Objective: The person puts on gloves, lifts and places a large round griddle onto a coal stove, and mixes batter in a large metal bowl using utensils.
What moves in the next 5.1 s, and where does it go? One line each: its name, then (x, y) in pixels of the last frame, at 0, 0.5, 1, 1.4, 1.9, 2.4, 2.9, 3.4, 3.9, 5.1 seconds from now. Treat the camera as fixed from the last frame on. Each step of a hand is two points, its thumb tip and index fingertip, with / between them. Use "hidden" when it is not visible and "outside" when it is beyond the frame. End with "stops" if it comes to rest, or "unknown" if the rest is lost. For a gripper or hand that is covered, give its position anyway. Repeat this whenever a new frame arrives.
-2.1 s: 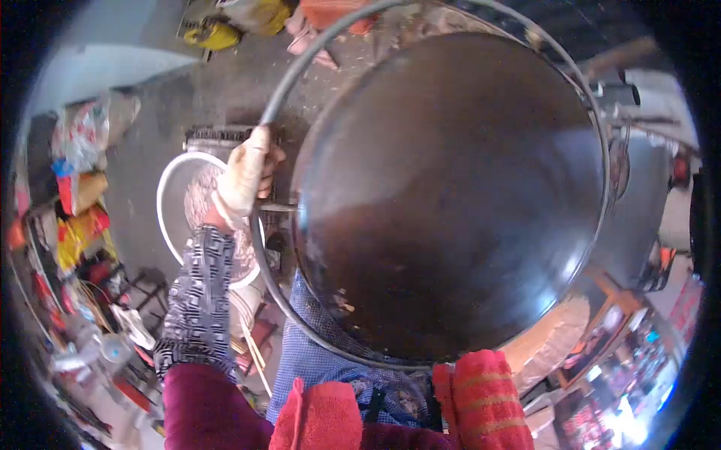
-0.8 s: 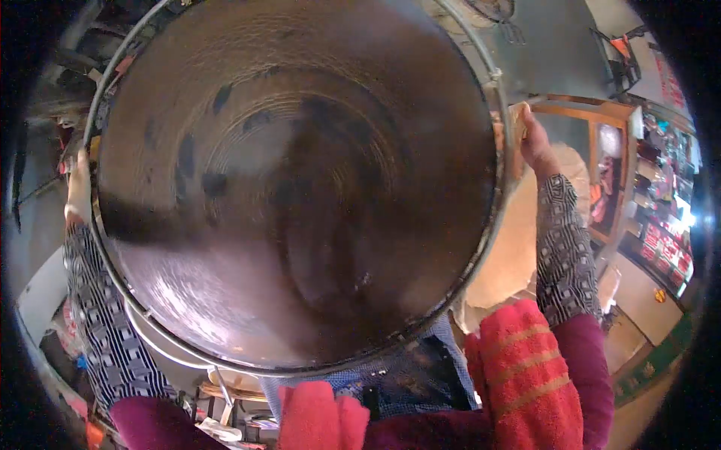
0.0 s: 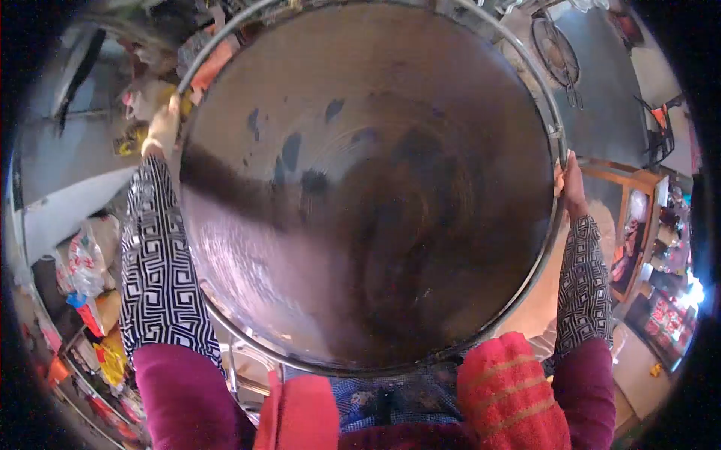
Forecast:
large round griddle with ring handle: (366, 186) (382, 180) (395, 163) (387, 172) (390, 160) (397, 171) (388, 176) (399, 193) hidden hidden
left hand: (179, 95)/(178, 111) (177, 86)/(177, 113) (196, 64)/(182, 84) (194, 66)/(181, 86) (188, 71)/(180, 88) (201, 48)/(189, 65) (220, 322)/(242, 322) (247, 373)/(272, 374) unknown
right hand: (571, 156)/(557, 165) (570, 156)/(558, 158) (573, 166)/(558, 176) (571, 164)/(557, 182) (576, 150)/(561, 165) (578, 162)/(564, 177) (517, 306)/(504, 307) (546, 320)/(525, 337) unknown

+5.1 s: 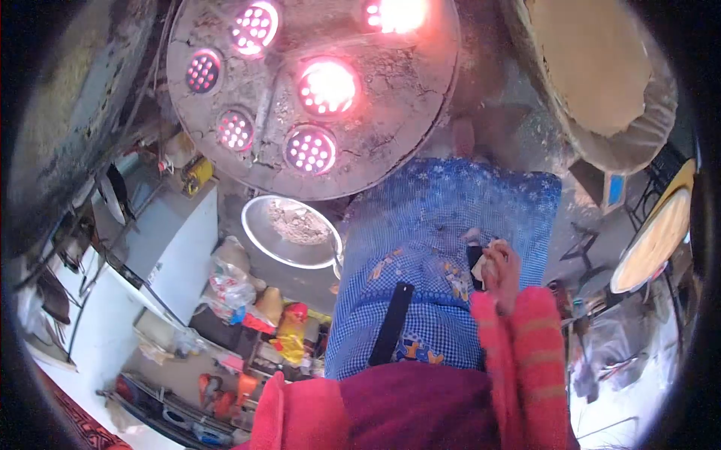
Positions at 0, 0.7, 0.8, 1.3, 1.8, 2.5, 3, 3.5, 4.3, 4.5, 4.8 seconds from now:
large round griddle with ring handle: (73, 112) (48, 95) (48, 91) (49, 85) (47, 90) (49, 92) hidden hidden (158, 109) (257, 72) (288, 75)
right hand: (485, 267)/(491, 250) (494, 250)/(499, 237) (495, 241)/(500, 227) (469, 65)/(474, 55) (426, 34)/(422, 27) (456, 228)/(438, 234) outside/(143, 118) unknown

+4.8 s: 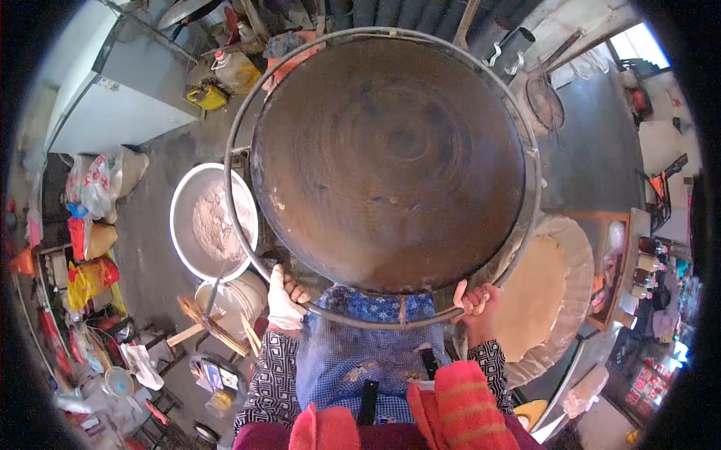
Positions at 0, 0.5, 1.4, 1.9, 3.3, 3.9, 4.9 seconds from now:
large round griddle with ring handle: (389, 163) (394, 171) (395, 157) (394, 148) (395, 165) stops
left hand: (276, 265)/(284, 282) (288, 265)/(295, 279) (233, 173)/(221, 168) (269, 69)/(266, 86) (341, 307)/(323, 303) (274, 201)/(264, 204) (392, 414)/(402, 398)
right hand: (489, 283)/(486, 294) (472, 289)/(471, 299) (541, 206)/(531, 214) (539, 195)/(525, 207) (439, 386)/(447, 374) (405, 372)/(405, 364) (439, 415)/(440, 401)

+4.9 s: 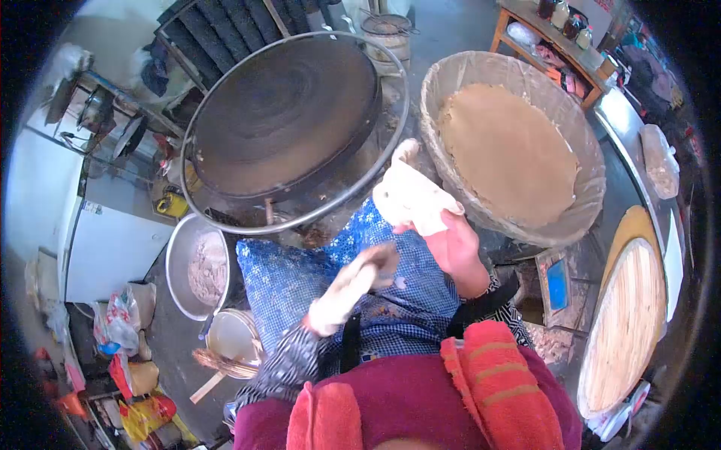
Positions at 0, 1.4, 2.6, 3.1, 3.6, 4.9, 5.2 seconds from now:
left hand: (367, 266)/(387, 252) (386, 264)/(382, 288) (393, 293)/(377, 307) (355, 299)/(350, 293) (242, 273)/(250, 272) (313, 298)/(312, 294) (240, 233)/(236, 224)
right hand: (440, 211)/(414, 189) (372, 286)/(371, 286) (317, 268)/(303, 258) (289, 267)/(282, 278) (267, 256)/(242, 260) (252, 260)/(250, 249) (296, 192)/(318, 189)

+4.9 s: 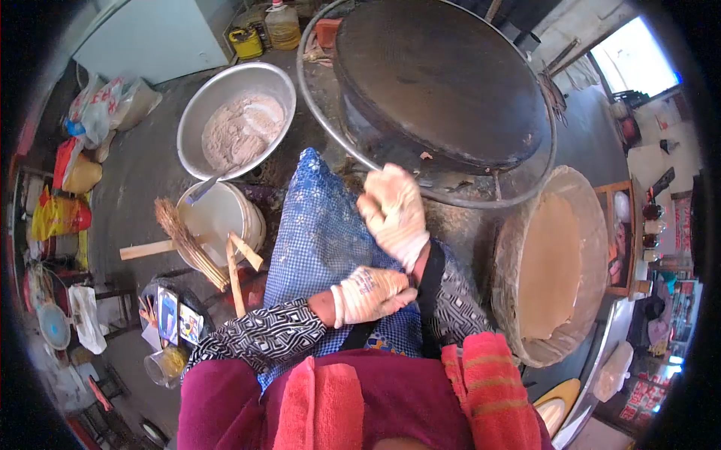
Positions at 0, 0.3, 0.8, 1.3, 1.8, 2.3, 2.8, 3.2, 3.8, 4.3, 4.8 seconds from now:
large round griddle with ring handle: (437, 81) (441, 80) (436, 81) (408, 76) stops
large metal batter bowl: (237, 121) (237, 121) (237, 121) (237, 121) (237, 121) (237, 121) (237, 121) (237, 121) (237, 121) (238, 123) (231, 103)
metal ladle: (214, 181) (214, 181) (214, 181) (214, 181) (214, 181) (214, 181) (214, 181) (214, 181) (214, 181) (225, 166) (218, 156)
straw hand brush: (189, 242) (189, 242) (189, 242) (189, 242) (167, 231) (209, 248) (185, 264) (146, 268) (162, 225) (178, 187) (178, 187)
thin wooden stick: (235, 279) (235, 279) (235, 279) (235, 279) (235, 279) (253, 253) (237, 231) (230, 250) (223, 272) stops
wide flat wooden stick: (246, 251) (246, 251) (246, 251) (246, 251) (229, 227) (210, 239) (252, 255) stops
left hand: (406, 295)/(401, 288) (365, 159)/(364, 145) (419, 210)/(410, 203) (244, 320)/(227, 297) (192, 246)/(169, 244) (231, 290)/(210, 264) (209, 274)/(183, 261) (180, 282)/(157, 268) (183, 235)/(158, 233) (220, 159)/(226, 167) (215, 179)/(215, 177)
right hand: (365, 203)/(373, 191) (437, 174)/(449, 187) (500, 190)/(511, 180) (300, 248)/(296, 234) (243, 230)/(244, 215) (225, 242)/(233, 232) (268, 253)/(266, 244) (190, 294)/(189, 255) (212, 178)/(217, 181) (267, 154)/(271, 150) (292, 88)/(309, 90)

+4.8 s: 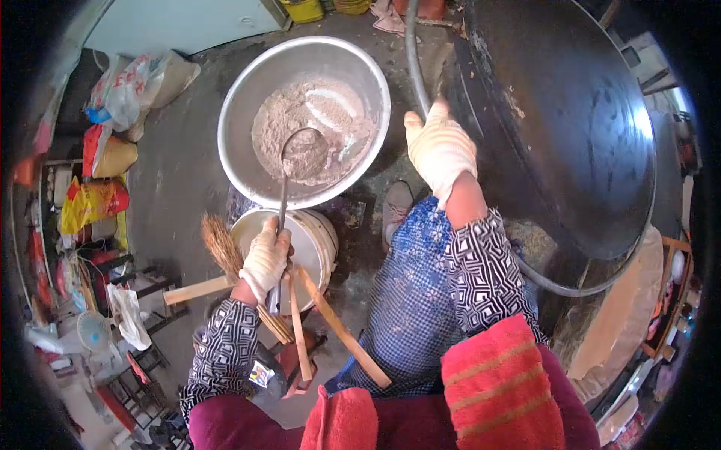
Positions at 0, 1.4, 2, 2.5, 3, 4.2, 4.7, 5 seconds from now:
large metal batter bowl: (304, 121) (298, 121) (301, 125) (302, 124) (306, 119) (286, 113) stops
metal ladle: (285, 189) (244, 120) (259, 184) (304, 182) (249, 141) (278, 120) (296, 156) (258, 126)
left hand: (287, 234)/(284, 223) (229, 150)/(237, 122) (255, 219)/(251, 211) (301, 243)/(291, 207) (272, 188)/(260, 176) (299, 137)/(288, 130) (273, 218)/(278, 185) (255, 171)/(248, 146)
right hand: (416, 110)/(437, 113) (355, 151)/(368, 155) (355, 159)/(367, 156) (347, 155)/(357, 160) (347, 159)/(359, 162) (342, 159)/(350, 159) stops

